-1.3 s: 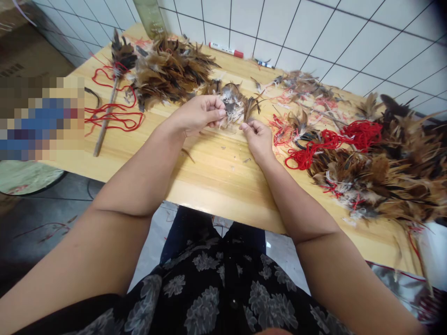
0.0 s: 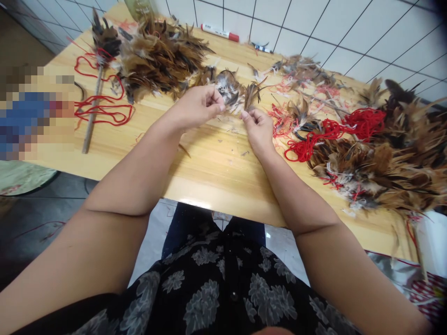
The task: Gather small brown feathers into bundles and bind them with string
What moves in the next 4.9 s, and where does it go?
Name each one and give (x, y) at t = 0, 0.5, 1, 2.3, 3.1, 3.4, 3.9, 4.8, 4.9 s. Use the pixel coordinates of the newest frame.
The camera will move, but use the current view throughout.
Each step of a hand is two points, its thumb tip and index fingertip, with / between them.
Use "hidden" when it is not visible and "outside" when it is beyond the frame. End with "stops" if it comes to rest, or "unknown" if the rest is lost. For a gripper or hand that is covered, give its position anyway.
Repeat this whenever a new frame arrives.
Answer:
small brown feather bundle: (251, 96) (244, 99) (241, 101) (248, 98) (246, 98) (251, 97) (247, 98) stops
left hand: (222, 112)/(219, 109) (234, 113)/(222, 108) (239, 113)/(226, 109) (240, 93)/(223, 98) (232, 89)/(222, 86) (197, 91)/(196, 92) (213, 99)/(212, 100) (233, 112)/(225, 113) (238, 114)/(228, 114)
right hand: (233, 103)/(240, 121) (227, 108)/(237, 123) (222, 113)/(237, 126) (230, 106)/(241, 123) (230, 108)/(241, 124) (236, 106)/(243, 121) (234, 110)/(242, 122) stops

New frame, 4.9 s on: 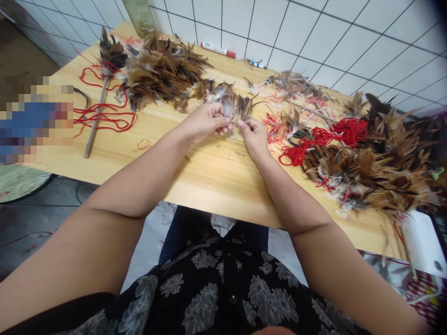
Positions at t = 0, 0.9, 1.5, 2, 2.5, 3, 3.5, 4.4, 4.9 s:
small brown feather bundle: (243, 107) (238, 110) (252, 104) (248, 107) (248, 107) (251, 106) (247, 107) (243, 108) (241, 110)
left hand: (235, 122)/(225, 122) (237, 117)/(225, 116) (224, 118)/(219, 116) (236, 130)/(232, 131) (237, 127)/(233, 129) (210, 106)/(201, 108) (210, 106)/(200, 109) (237, 115)/(227, 118) (238, 117)/(227, 116)
right hand: (231, 117)/(238, 130) (222, 119)/(238, 133) (236, 110)/(242, 124) (234, 108)/(238, 124) (234, 109)/(238, 124) (236, 107)/(241, 123) (235, 110)/(241, 127) (229, 114)/(237, 128) (223, 115)/(237, 131)

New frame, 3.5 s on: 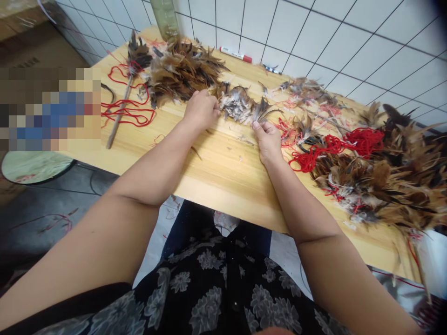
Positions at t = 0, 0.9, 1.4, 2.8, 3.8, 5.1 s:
left hand: (224, 108)/(213, 110) (250, 118)/(241, 120) (251, 120)/(240, 119) (215, 117)/(217, 115) (200, 113)/(203, 112) (246, 127)/(239, 121)
right hand: (248, 113)/(252, 130) (242, 117)/(248, 130) (236, 118)/(248, 133) (242, 119)/(251, 132) (241, 121)/(250, 134) (236, 122)/(245, 133)

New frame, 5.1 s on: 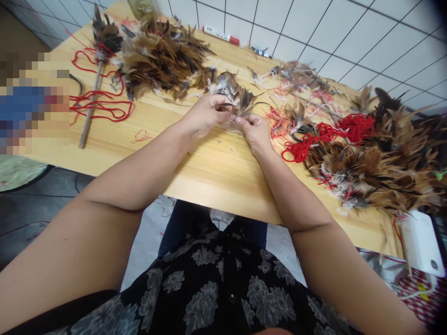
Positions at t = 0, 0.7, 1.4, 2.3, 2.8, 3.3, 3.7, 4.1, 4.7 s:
small brown feather bundle: (244, 102) (239, 107) (240, 105) (243, 104) (253, 99) (263, 94) (259, 94) (249, 98) (251, 98)
left hand: (236, 118)/(229, 111) (245, 121)/(230, 116) (246, 118)/(234, 116) (247, 114)/(237, 114) (202, 96)/(200, 90) (214, 111)/(206, 109) (221, 103)/(212, 100) (241, 112)/(227, 108) (214, 91)/(209, 91)
right hand: (225, 113)/(236, 125) (225, 123)/(232, 129) (229, 123)/(238, 129) (233, 121)/(234, 124) unknown

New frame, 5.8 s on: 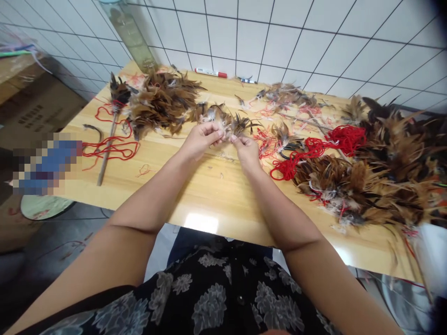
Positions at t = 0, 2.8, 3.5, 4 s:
left hand: (231, 133)/(220, 136) (201, 117)/(195, 121) (234, 129)/(220, 135) (238, 130)/(222, 133)
right hand: (225, 132)/(229, 142) (228, 127)/(237, 141) (219, 135)/(231, 145) (215, 135)/(225, 139)

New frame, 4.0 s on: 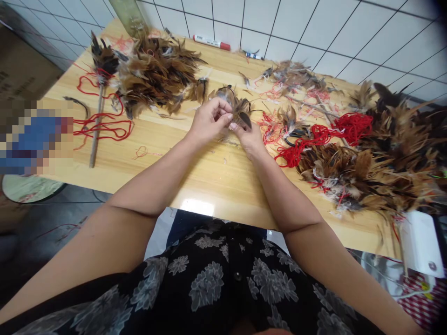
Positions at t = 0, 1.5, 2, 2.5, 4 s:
small brown feather bundle: (240, 113) (230, 103) (236, 108) (238, 108) (224, 111)
left hand: (243, 113)/(226, 115) (234, 111)/(218, 118) unknown
right hand: (219, 117)/(228, 122) (224, 115)/(228, 124) (223, 126)/(225, 121) (230, 126)/(230, 129) (231, 132)/(223, 130)

